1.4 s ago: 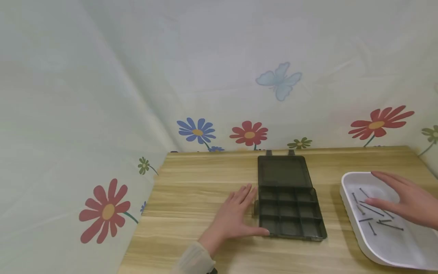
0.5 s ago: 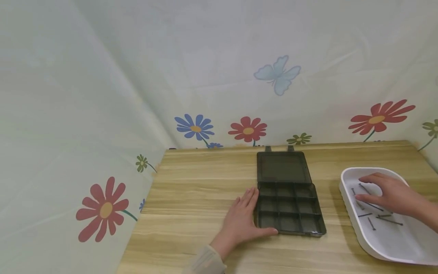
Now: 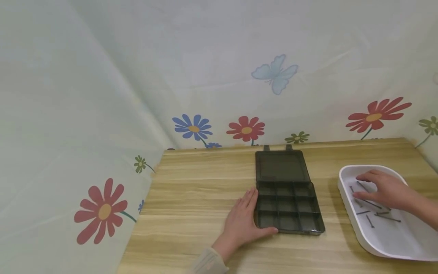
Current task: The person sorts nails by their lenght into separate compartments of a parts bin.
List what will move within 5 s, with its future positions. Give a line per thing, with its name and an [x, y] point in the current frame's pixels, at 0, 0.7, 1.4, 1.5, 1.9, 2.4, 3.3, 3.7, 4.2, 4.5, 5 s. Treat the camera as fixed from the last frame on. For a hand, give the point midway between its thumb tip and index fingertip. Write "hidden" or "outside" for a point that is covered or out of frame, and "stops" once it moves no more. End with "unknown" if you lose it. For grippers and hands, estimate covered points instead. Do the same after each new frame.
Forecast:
short metal nail: [352, 190] [352, 190] [355, 188] [355, 188] [352, 189] [352, 192] [349, 178] [324, 174] [295, 182] [289, 184] [285, 194]
right hand: [348, 187] [344, 191] [342, 190] [341, 190] [341, 191] [342, 192] [341, 180] [318, 176] [291, 182] [285, 184] [282, 184]

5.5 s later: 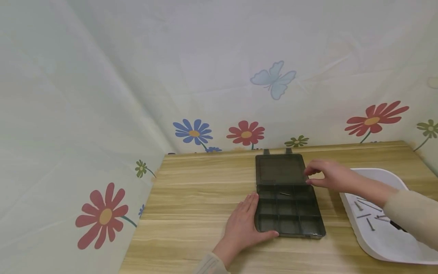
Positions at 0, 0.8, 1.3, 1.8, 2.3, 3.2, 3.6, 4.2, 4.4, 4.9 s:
long dark nail: [360, 196] [360, 196] [360, 196] [360, 196] [360, 196] [360, 195] [361, 195] [360, 192] [358, 186] [334, 177]
right hand: [299, 179] [337, 179] [346, 183] [347, 188] [347, 190] [349, 191] [350, 193] [350, 192] [348, 187] [326, 179]

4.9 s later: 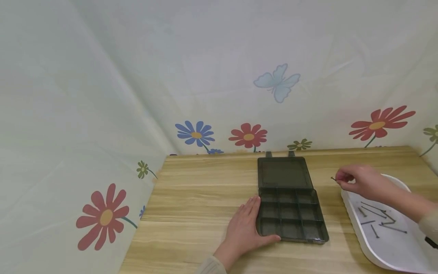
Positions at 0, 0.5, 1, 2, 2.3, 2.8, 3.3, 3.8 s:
long dark nail: [337, 181] [312, 189] [307, 193] [305, 200] stops
right hand: [329, 183] [304, 189] [301, 190] [337, 183] [344, 185] [356, 193] [358, 199] [360, 203]

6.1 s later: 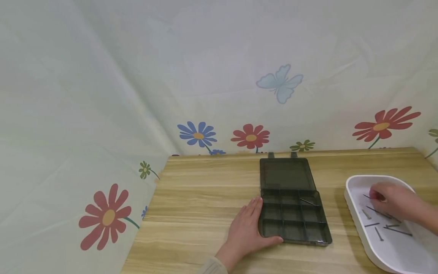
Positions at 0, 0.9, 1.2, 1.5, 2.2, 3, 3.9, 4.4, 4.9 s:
long dark nail: [372, 198] [325, 189] [315, 190] [309, 194] [311, 203] stops
right hand: [362, 199] [318, 189] [309, 190] [304, 192] [309, 188] [338, 189] [353, 204] [354, 213] [355, 214]

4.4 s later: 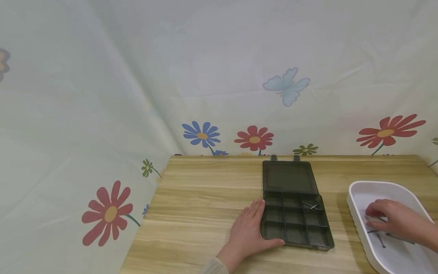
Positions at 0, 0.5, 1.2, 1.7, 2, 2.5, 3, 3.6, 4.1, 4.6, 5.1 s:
short brassy nail: [368, 219] [367, 220] [367, 220] [361, 200] [339, 192] [306, 191] [295, 193] [289, 202] stops
right hand: [357, 218] [357, 219] [358, 218] [353, 201] [330, 194] [301, 191] [290, 192] [289, 190] [303, 187] [323, 187] [338, 192]

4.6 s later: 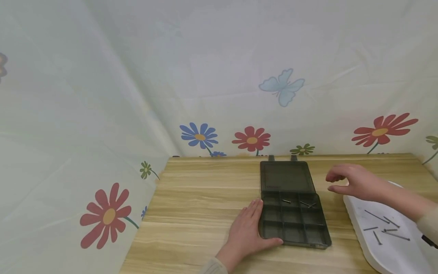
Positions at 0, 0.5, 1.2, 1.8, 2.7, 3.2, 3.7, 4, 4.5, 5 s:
long dark nail: [376, 217] [376, 217] [376, 217] [376, 217] [376, 217] [375, 212] [374, 206] [365, 193] [334, 187] [313, 190]
right hand: [319, 186] [334, 191] [355, 198] [361, 207] [362, 214] unknown

